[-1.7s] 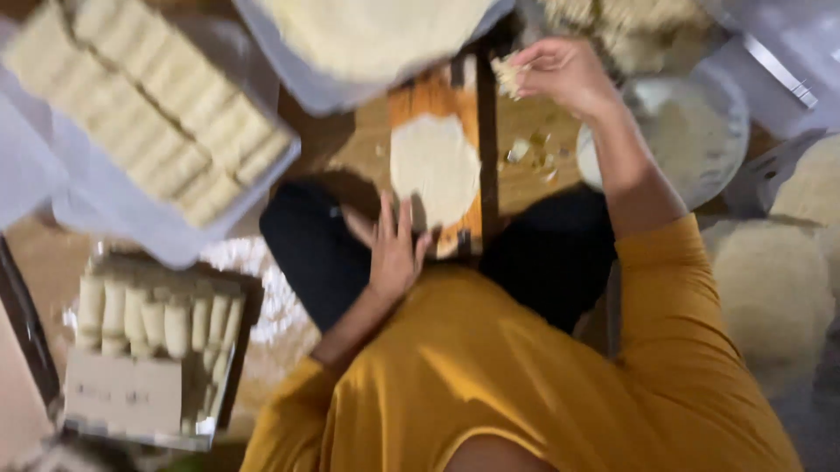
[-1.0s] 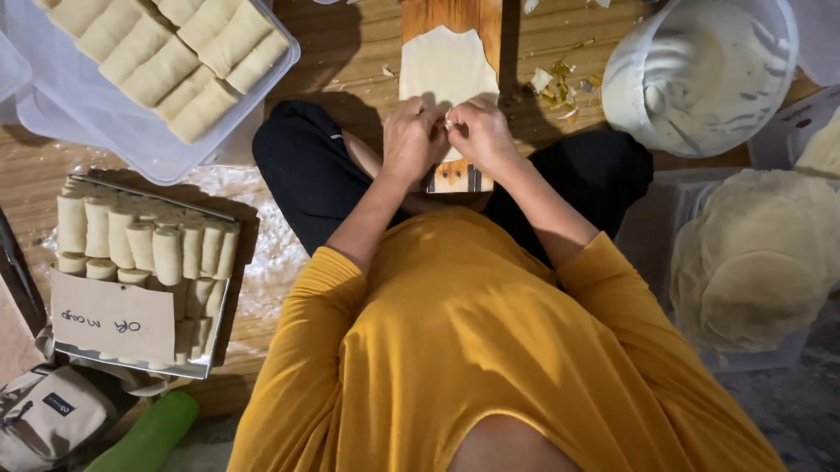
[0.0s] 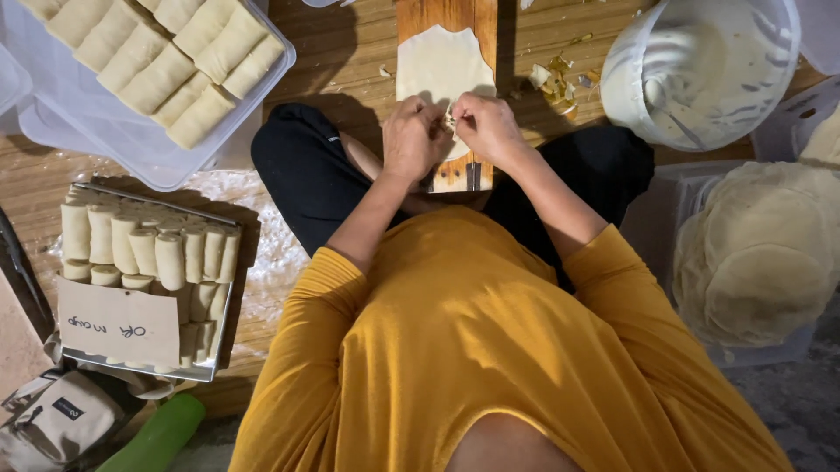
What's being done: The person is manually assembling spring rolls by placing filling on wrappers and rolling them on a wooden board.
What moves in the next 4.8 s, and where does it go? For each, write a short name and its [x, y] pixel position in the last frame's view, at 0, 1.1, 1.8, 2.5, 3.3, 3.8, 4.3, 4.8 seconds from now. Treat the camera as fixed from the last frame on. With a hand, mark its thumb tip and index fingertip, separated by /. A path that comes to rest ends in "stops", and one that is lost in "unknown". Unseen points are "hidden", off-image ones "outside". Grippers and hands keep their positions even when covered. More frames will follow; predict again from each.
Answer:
spring roll wrapper: [444, 81] [458, 78] [466, 82] [468, 83] [458, 82] [442, 84] [444, 87] [440, 80]
metal spoon: [660, 102] [660, 102] [690, 109] [685, 77] [488, 111] [460, 117] [456, 121] [457, 112]
left hand: [447, 135]/[443, 118] [456, 143]/[458, 103] [449, 131]/[446, 110] [441, 137]/[436, 116] [442, 158]/[437, 157] [441, 158]/[444, 158] [442, 153]/[446, 153] [442, 163]/[443, 163]

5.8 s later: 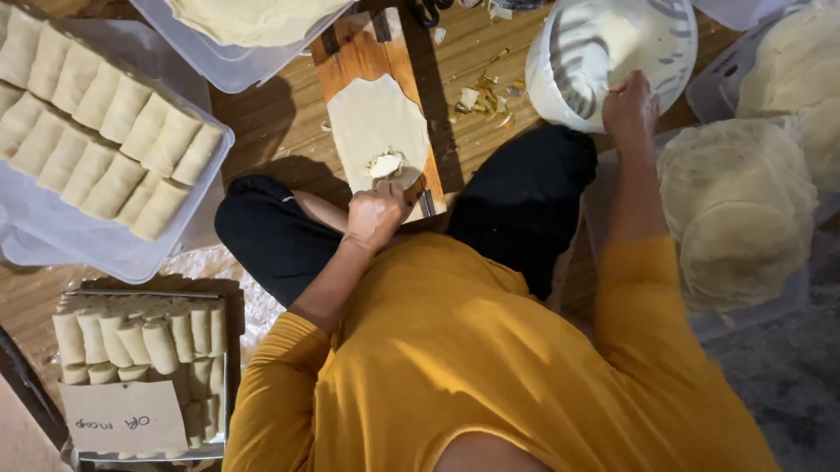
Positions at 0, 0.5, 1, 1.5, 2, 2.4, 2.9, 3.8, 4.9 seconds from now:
spring roll wrapper: [378, 131] [377, 128] [375, 124] [374, 123] [375, 116] [373, 119] [353, 124] [371, 120] [367, 122]
metal spoon: [597, 76] [584, 94] stops
hinged wooden board: [379, 118] [379, 118] [379, 118] [379, 118] [379, 118] [377, 115] [365, 119] stops
left hand: [400, 188]/[389, 191] [395, 190]/[387, 186] [371, 177]/[368, 168] [359, 158]/[351, 158] [397, 167]/[403, 147] [402, 165]/[408, 150] [393, 165]/[389, 166] [382, 124]/[374, 132] [357, 136]/[363, 130]
right hand: [617, 95]/[620, 91] [434, 171]/[434, 151] [407, 156]/[408, 158] [404, 143]/[412, 142] [407, 143]/[412, 137] [421, 183]/[430, 175] [404, 209]/[425, 171] [424, 177]/[422, 158] [386, 90]/[383, 89]

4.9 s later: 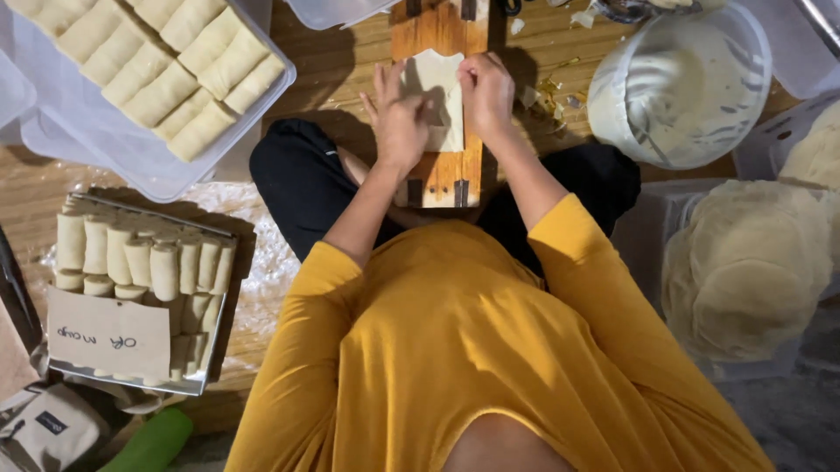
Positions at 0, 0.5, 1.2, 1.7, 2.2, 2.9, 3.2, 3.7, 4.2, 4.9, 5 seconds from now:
spring roll wrapper: [437, 102] [426, 101] [424, 113] [423, 110] [436, 112] [431, 115] [431, 110] [446, 110] [437, 95] [423, 100] [423, 100]
left hand: [423, 113]/[431, 108] [393, 144]/[390, 148] [423, 157]/[422, 148] [431, 160]/[425, 145] [429, 130]/[417, 95] [429, 171]/[422, 147] [434, 163]/[430, 147] [419, 158]/[423, 131] [472, 133]/[489, 105] [593, 69]/[610, 53] [611, 46]/[628, 35]
right hand: [465, 76]/[463, 73] [404, 147]/[408, 148] [417, 109]/[422, 75] [427, 104]/[429, 79] [454, 100]/[455, 89] [450, 172]/[456, 158] [455, 167]/[460, 159] outside [709, 2]/[712, 20] outside outside

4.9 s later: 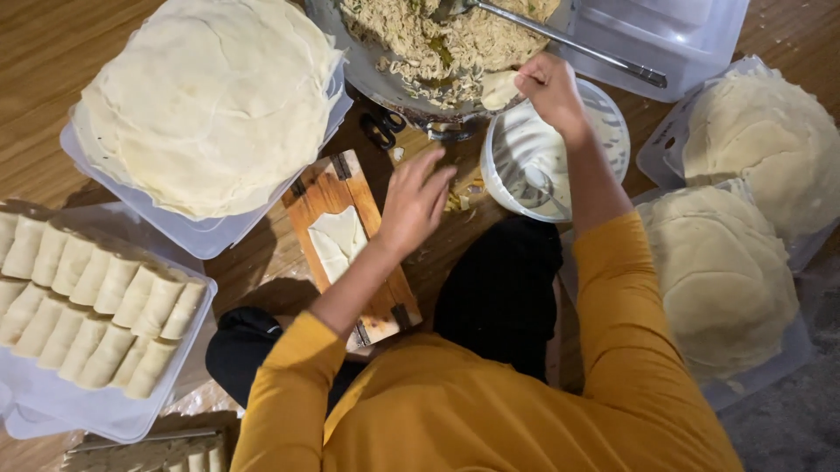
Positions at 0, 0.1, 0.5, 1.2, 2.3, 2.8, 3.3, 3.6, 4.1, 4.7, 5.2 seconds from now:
spring roll wrapper: [340, 243] [340, 243] [340, 243] [340, 243] [340, 243] [340, 243] [340, 243] [353, 265] [341, 270] stops
small wrapper scrap: [500, 89] [501, 91] [513, 108] [521, 115] [558, 138] [450, 227] [364, 264] [364, 261] [356, 268] [352, 269] hidden
left hand: [447, 183]/[453, 167] [453, 160]/[460, 148] [495, 113]/[500, 105] [509, 112]/[510, 109] [499, 131]/[515, 114] [442, 220]/[441, 214] [355, 259]/[354, 256] [355, 259]/[353, 256] [326, 268]/[333, 260] [346, 311]/[340, 309] [333, 293]/[333, 289]
right hand: [518, 80]/[520, 81] [521, 83]/[524, 81] [531, 116]/[527, 102] [525, 130]/[530, 125] [552, 140]/[553, 139] [457, 233]/[447, 212] [372, 267]/[377, 257] [373, 269]/[374, 272] [374, 273]/[371, 266] [364, 301]/[362, 294] [358, 278]/[352, 277]

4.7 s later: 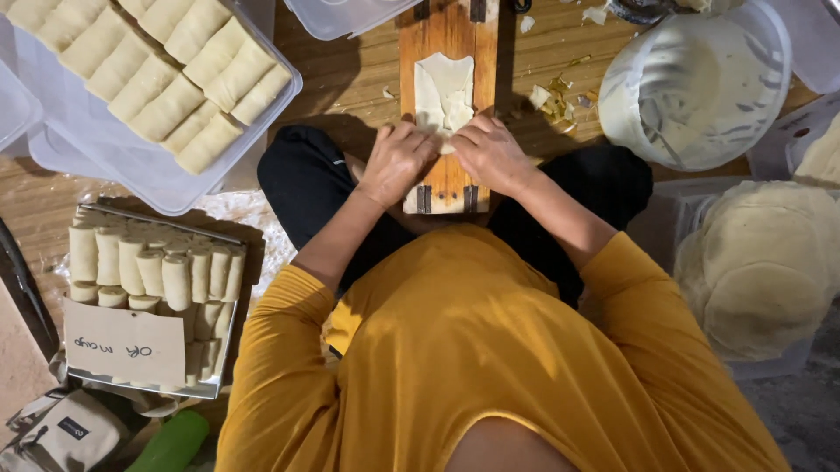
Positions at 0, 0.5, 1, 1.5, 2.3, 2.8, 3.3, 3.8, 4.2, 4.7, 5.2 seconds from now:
spring roll wrapper: [444, 102] [443, 101] [445, 95] [451, 89] [452, 69] [450, 31] [444, 93] [435, 131] [429, 128] [340, 129] [180, 123]
left hand: [439, 151]/[434, 145] [431, 126]/[434, 120] [431, 116]/[425, 108] [438, 103]/[433, 94] [438, 86]/[436, 59] [424, 28]/[426, 7] [426, 89]/[433, 70] [424, 141]/[424, 121] [419, 147]/[418, 121] [298, 163]/[288, 143] [129, 157]/[110, 151]
right hand: [454, 152]/[454, 143] [459, 124]/[450, 120] [466, 110]/[457, 106] [457, 115]/[455, 95] [461, 90]/[465, 57] [457, 23]/[459, 9] [464, 93]/[450, 66] [448, 136]/[444, 123] [434, 152]/[425, 118] [333, 155]/[313, 132] [158, 131]/[128, 119]

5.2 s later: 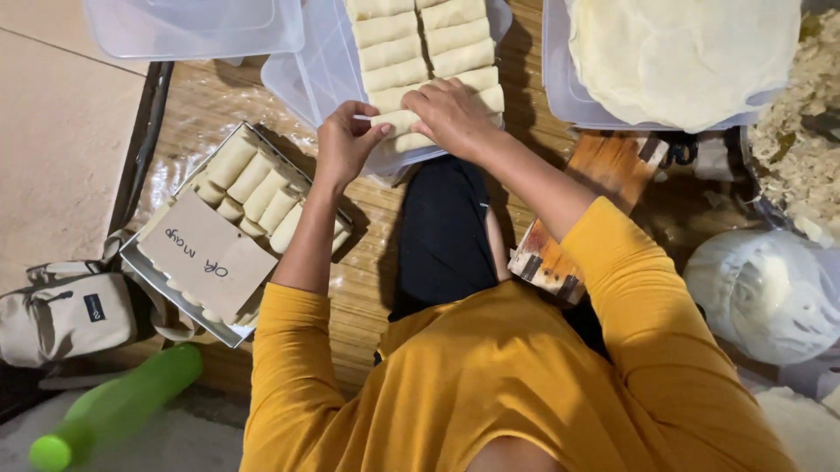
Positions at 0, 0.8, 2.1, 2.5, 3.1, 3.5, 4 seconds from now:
spring roll wrapper: [398, 123] [443, 148] stops
spring roll wrapper: [682, 55] [682, 55] [731, 52] [721, 52] [725, 59] [739, 59] [731, 66]
empty clear plastic container: [194, 24] outside outside stops
left hand: [388, 131]/[376, 119] [322, 61]/outside outside outside outside outside [713, 32]/[732, 2]
right hand: [417, 126]/[411, 108] [511, 231]/[509, 220] outside outside outside outside [767, 55]/[761, 50]

